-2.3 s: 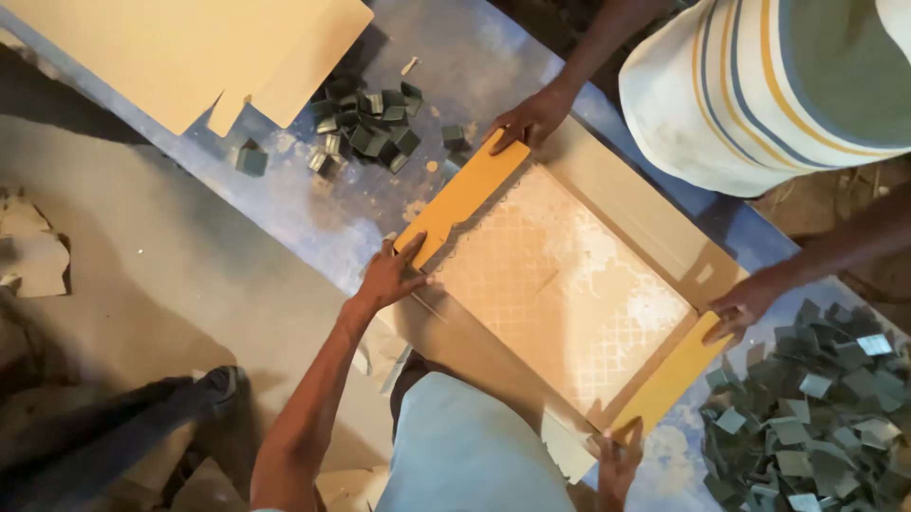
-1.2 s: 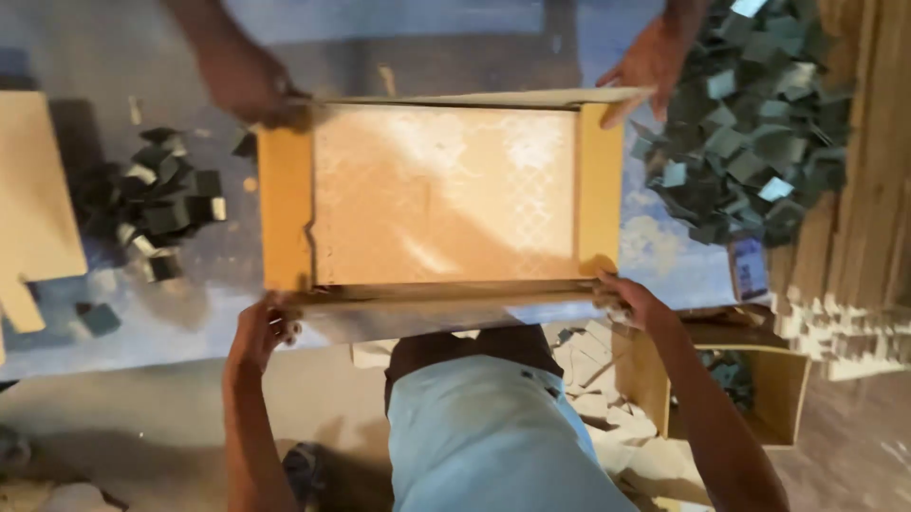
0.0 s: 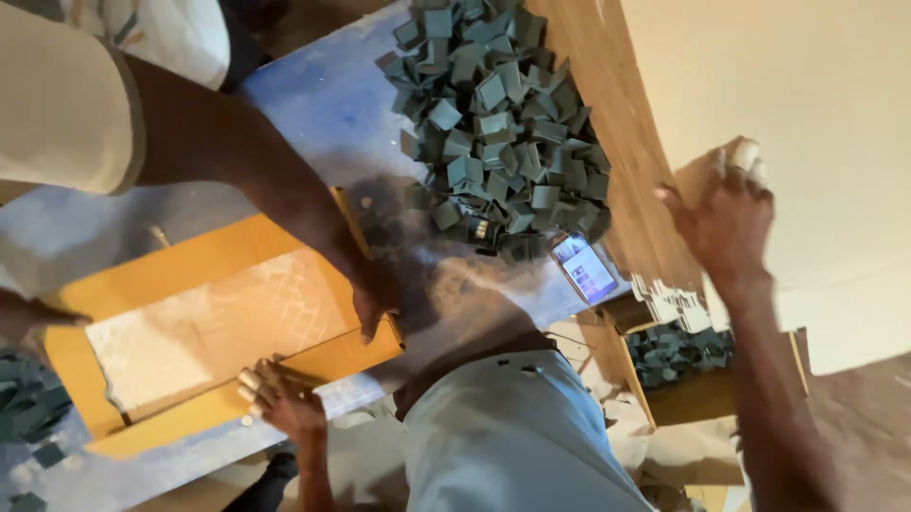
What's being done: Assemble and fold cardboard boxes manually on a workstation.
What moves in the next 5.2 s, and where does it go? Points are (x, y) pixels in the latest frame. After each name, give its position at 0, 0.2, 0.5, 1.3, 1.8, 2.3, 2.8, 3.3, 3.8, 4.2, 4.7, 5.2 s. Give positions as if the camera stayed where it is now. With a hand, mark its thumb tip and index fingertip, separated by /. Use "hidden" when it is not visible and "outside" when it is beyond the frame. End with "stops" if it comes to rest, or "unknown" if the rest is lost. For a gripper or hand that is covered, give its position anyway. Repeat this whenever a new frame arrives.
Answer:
yellow-sided cardboard box: (221, 330) (164, 273) (63, 192) hidden hidden hidden hidden hidden hidden hidden hidden hidden
die-cut cardboard box blank: (790, 156) (802, 160) (760, 191) (163, 478) (61, 496) (186, 388) stops
left hand: (297, 385)/(262, 360) (343, 354)/(293, 336) (446, 365)/(425, 328) (340, 460)/(333, 459) (290, 474)/(285, 470) (412, 455)/(409, 446) (410, 349)/(441, 357) (446, 356)/(453, 375) (452, 368)/(454, 387) (452, 369)/(457, 386) (461, 370)/(472, 373) (454, 369)/(467, 371)
right hand: (657, 190)/(722, 158) (748, 166)/(750, 168) (683, 215)/(674, 232) (403, 464)/(391, 455) (495, 356)/(492, 348) (506, 251)/(521, 246) (476, 351)/(495, 347) (473, 396)/(491, 378) (477, 403)/(492, 387) (472, 411)/(496, 391) (495, 404)/(507, 390) (494, 402)/(484, 382)

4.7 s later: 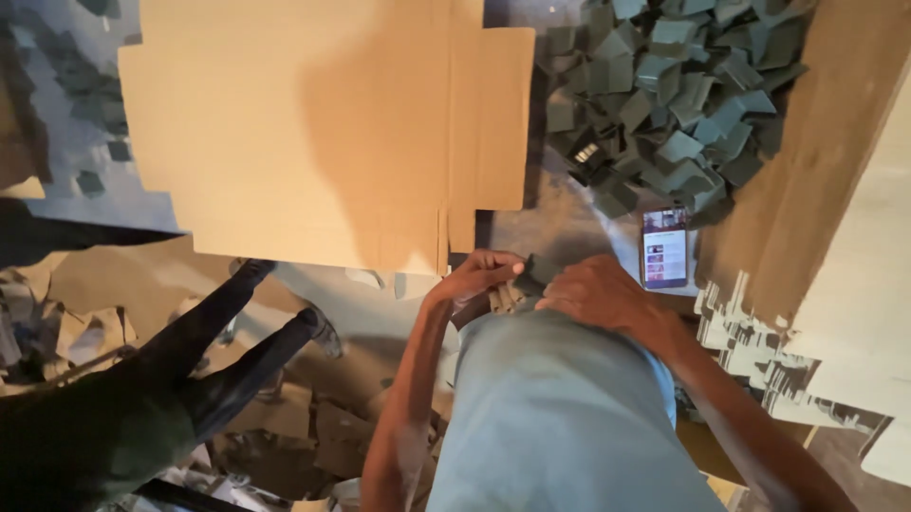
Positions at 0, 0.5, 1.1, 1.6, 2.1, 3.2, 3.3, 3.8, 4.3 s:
dark green plastic corner protector: (532, 273) (531, 270) (536, 272) (528, 270) (536, 271) (500, 242) (497, 237) (522, 238) (525, 263)
dark green plastic corner protector: (542, 277) (540, 269) (546, 271) (537, 275) (543, 275) (527, 250) (528, 247) (557, 237) (551, 243)
left hand: (519, 267)/(525, 274) (517, 261)/(525, 269) (524, 264)/(532, 270) (522, 258)/(533, 265) (521, 267)/(529, 263) (512, 256)/(514, 248) (512, 252)/(512, 241) (526, 251)/(523, 258) (536, 286)/(534, 246)
right hand: (544, 310)/(560, 303) (543, 308)/(539, 286) (544, 307)/(544, 288) (546, 285)/(543, 279) (555, 270)/(553, 268) (539, 255)/(544, 238) (530, 272)/(540, 230) (542, 255)/(551, 224) (544, 260)/(551, 230)

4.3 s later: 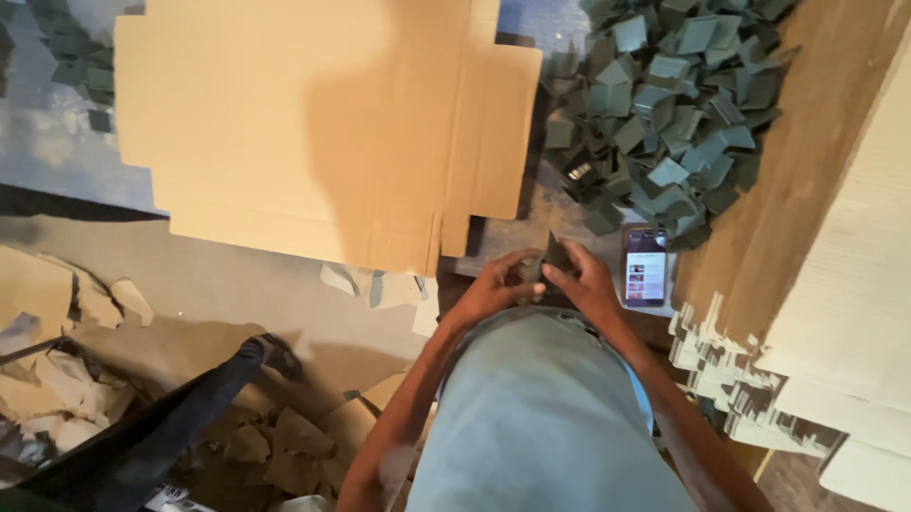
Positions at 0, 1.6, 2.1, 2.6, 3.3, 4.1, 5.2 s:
dark green plastic corner protector: (531, 269) (434, 374) (421, 357) (409, 341) (413, 334) (398, 332) (280, 294)
dark green plastic corner protector: (555, 255) hidden hidden hidden (478, 134) (475, 152) (428, 200)
left hand: (540, 292)/(541, 254) (431, 363)/(449, 372) (414, 345)/(428, 355) (413, 338)/(410, 341) (418, 326)/(408, 325) (403, 330)/(394, 325) (277, 296)/(287, 290)

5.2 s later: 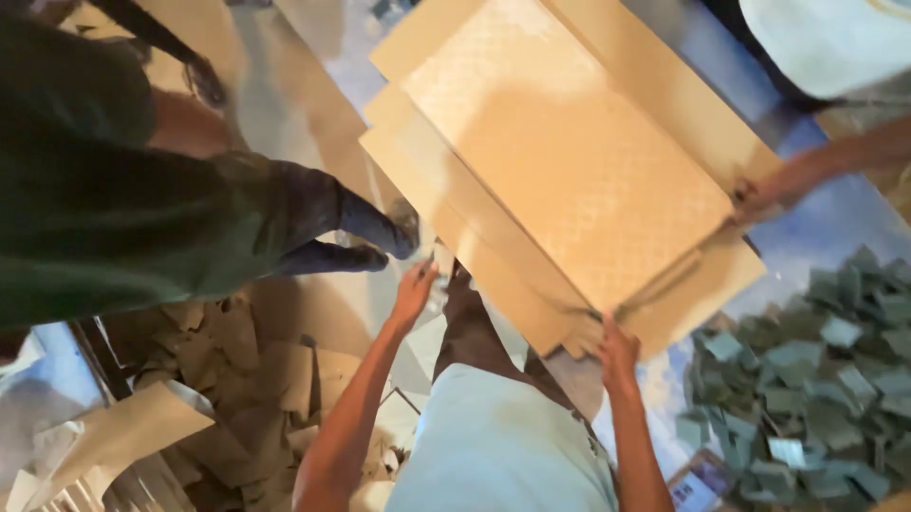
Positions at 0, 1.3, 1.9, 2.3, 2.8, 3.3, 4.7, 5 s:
die-cut cardboard box blank: (562, 156) (562, 156) (579, 152) (559, 140) (541, 157) (557, 175) (573, 212) (578, 209)
dark green plastic corner protector: (434, 260) (438, 124) (418, 133) hidden hidden hidden hidden hidden
dark green plastic corner protector: (598, 316) (639, 341) (639, 341) hidden hidden hidden hidden hidden
left hand: (435, 262)/(436, 260) (436, 118)/(428, 131) (422, 130)/(427, 154) (408, 124)/(360, 119) (403, 152)/(403, 128) (410, 144)/(404, 130) (499, 259)/(528, 253) (501, 250)/(529, 241)
right hand: (609, 312)/(607, 324) (636, 352)/(630, 357) (631, 346)/(625, 353) (641, 332)/(649, 339) (615, 330)/(650, 320) (591, 338)/(572, 330) (616, 379)/(613, 365) (572, 373)/(585, 367)

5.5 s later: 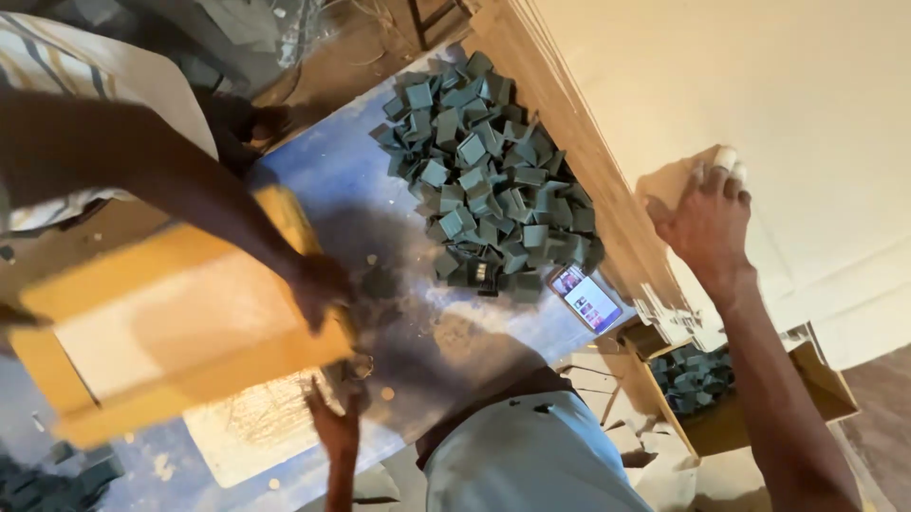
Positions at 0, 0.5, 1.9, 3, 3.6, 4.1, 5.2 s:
die-cut cardboard box blank: (762, 156) (763, 151) (319, 343) (262, 393) (286, 332) stops
dark green plastic corner protector: hidden hidden hidden hidden (505, 291) (479, 373) (489, 409)
left hand: (357, 394)/(316, 378) (426, 405)/(421, 396) (377, 449)/(378, 445) (365, 493)/(364, 492) (439, 412)/(448, 404) (479, 377)/(480, 370) (482, 433)/(487, 398)
right hand: (648, 201)/(706, 162) (647, 218)/(701, 165) (416, 498)/(407, 479) (552, 314)/(555, 299) (513, 302)/(521, 310) (525, 329)/(515, 299) (551, 328)/(550, 321)

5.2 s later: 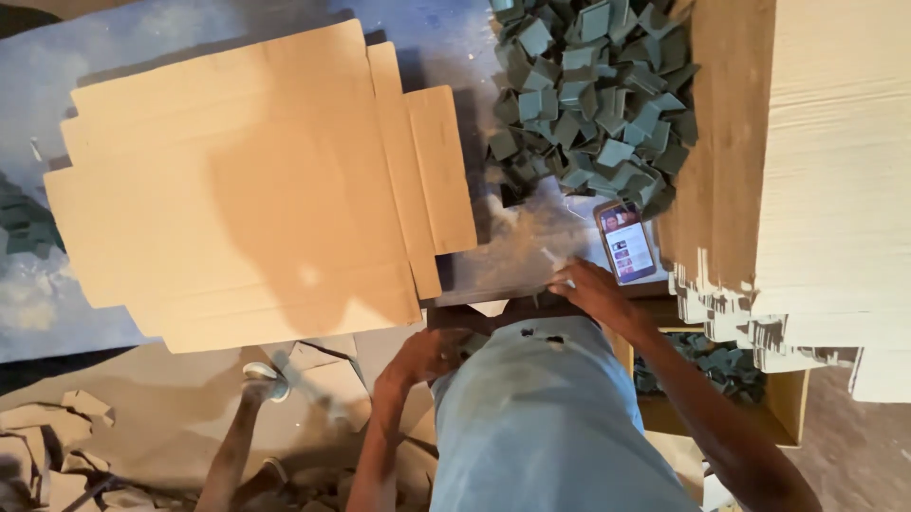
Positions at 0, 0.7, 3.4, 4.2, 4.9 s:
dark green plastic corner protector: (470, 343) (461, 328) (403, 405) (333, 511) (391, 452)
dark green plastic corner protector: (559, 273) (555, 287) hidden (440, 273) (418, 280)
left hand: (457, 362)/(470, 332) (469, 349)/(459, 320) (403, 401)/(405, 408) (304, 401)/(304, 397) (398, 444)/(394, 437)

